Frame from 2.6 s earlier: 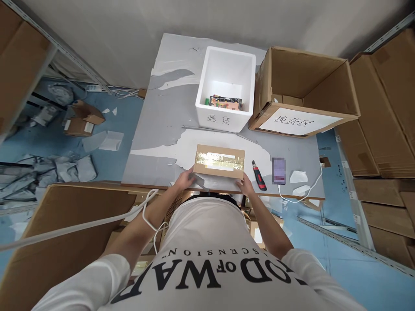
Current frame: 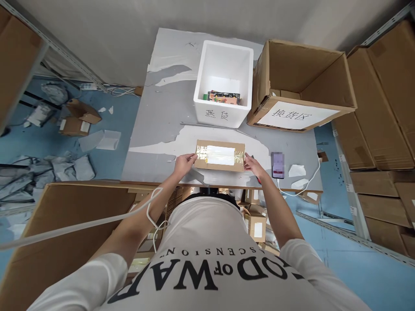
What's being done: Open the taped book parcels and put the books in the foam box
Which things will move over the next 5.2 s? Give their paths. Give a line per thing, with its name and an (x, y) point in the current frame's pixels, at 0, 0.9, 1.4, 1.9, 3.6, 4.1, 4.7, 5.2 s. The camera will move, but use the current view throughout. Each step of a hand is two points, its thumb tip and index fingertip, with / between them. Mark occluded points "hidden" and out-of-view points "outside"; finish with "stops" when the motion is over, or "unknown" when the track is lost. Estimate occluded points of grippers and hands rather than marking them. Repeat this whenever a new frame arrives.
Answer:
red and black utility knife: (257, 173) (213, 153) (217, 156) (259, 162) (255, 181) (269, 179) (253, 162) (237, 138)
left hand: (196, 155)/(196, 155) (210, 173)/(216, 165) (209, 174)/(216, 166) (210, 172)/(216, 164) (217, 172)/(216, 146) (216, 162)/(214, 142) (201, 152)/(202, 147) (202, 178)/(202, 173)
right hand: (246, 157)/(243, 155) (215, 157)/(205, 151) (226, 157)/(212, 155) (272, 169)/(255, 160) (254, 185)/(251, 174) (268, 181)/(268, 174) (253, 161)/(252, 162) (236, 134)/(234, 134)

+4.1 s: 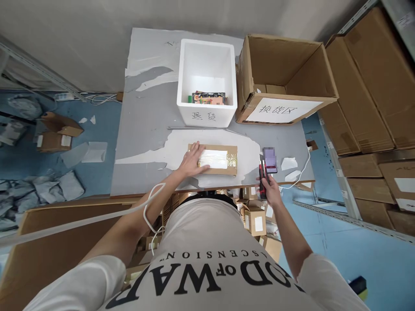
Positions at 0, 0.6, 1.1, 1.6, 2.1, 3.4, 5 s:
red and black utility knife: (263, 177) (244, 165) (221, 143) (239, 162) (230, 179) (241, 166) (244, 164)
left hand: (208, 166)/(204, 146) (191, 158)/(192, 152) (196, 184)/(195, 178) (185, 159)/(185, 151) (202, 135)/(203, 134) (207, 172)/(202, 147) (207, 169)/(201, 149)
right hand: (261, 179)/(261, 172) (245, 161)/(245, 161) (225, 135)/(224, 135) (241, 161)/(238, 158) (230, 182)/(230, 177) (240, 170)/(242, 159) (243, 173)/(246, 160)

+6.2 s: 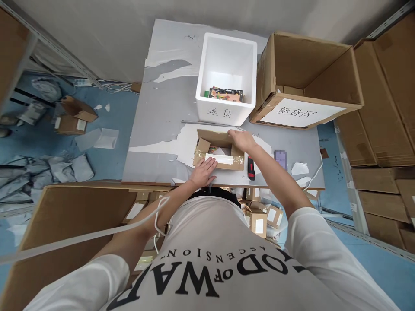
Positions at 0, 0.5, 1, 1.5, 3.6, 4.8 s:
white translucent wrapping sheet: hidden hidden (222, 156) (222, 156) (214, 156) (201, 152)
left hand: (216, 176)/(218, 163) (206, 170)/(207, 151) (201, 165)/(203, 145) (203, 158)/(211, 151) (212, 171)/(200, 142) (201, 145)/(202, 141)
right hand: (231, 137)/(230, 136) (229, 147)/(225, 138) (234, 169)/(229, 166) (236, 163)/(229, 160) (206, 152)/(210, 154) (239, 153)/(238, 146)

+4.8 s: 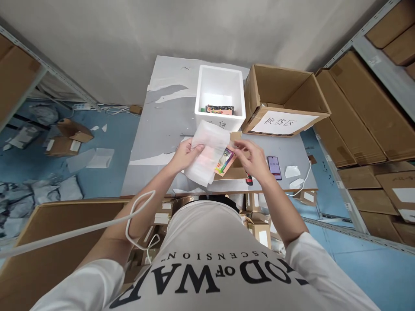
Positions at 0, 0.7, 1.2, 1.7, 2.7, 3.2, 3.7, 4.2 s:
small pink illustrated book: (219, 160) (231, 148) (226, 148) (224, 160) (218, 156) (220, 158) (217, 156) (221, 157)
white translucent wrapping sheet: (206, 152) (170, 170) (146, 182) stops
right hand: (238, 152)/(236, 147) (237, 154)/(238, 153) (232, 156)/(233, 155) (244, 147)/(237, 145) (229, 142)/(226, 139) (233, 142)/(225, 137) (224, 141)/(227, 143) (232, 139)/(231, 140)

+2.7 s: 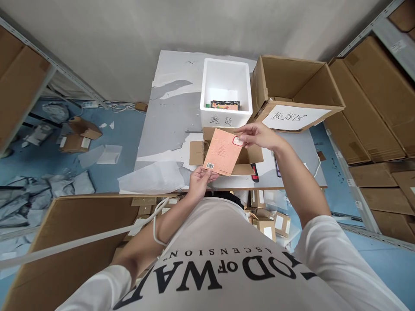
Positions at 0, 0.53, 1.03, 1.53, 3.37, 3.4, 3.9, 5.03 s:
small pink illustrated book: (223, 152) (226, 154) (222, 153) (227, 154) (225, 105) stops
left hand: (213, 169)/(210, 170) (213, 168)/(213, 172) (219, 172)/(220, 174) (213, 169)/(213, 169) unknown

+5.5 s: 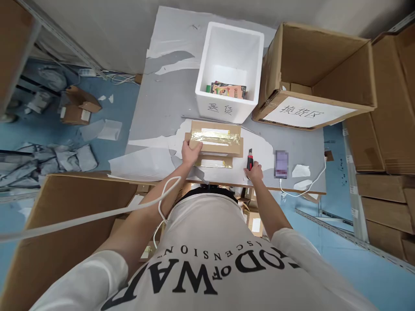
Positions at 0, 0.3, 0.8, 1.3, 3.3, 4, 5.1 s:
small taped cardboard parcel: (216, 142) (214, 141) (214, 141) hidden (216, 142) (301, 258) hidden
red and black utility knife: (250, 162) (237, 153) (211, 135) (253, 141) (255, 170) stops
white translucent wrapping sheet: (143, 164) (143, 164) (143, 164) (143, 164) (167, 137) hidden hidden

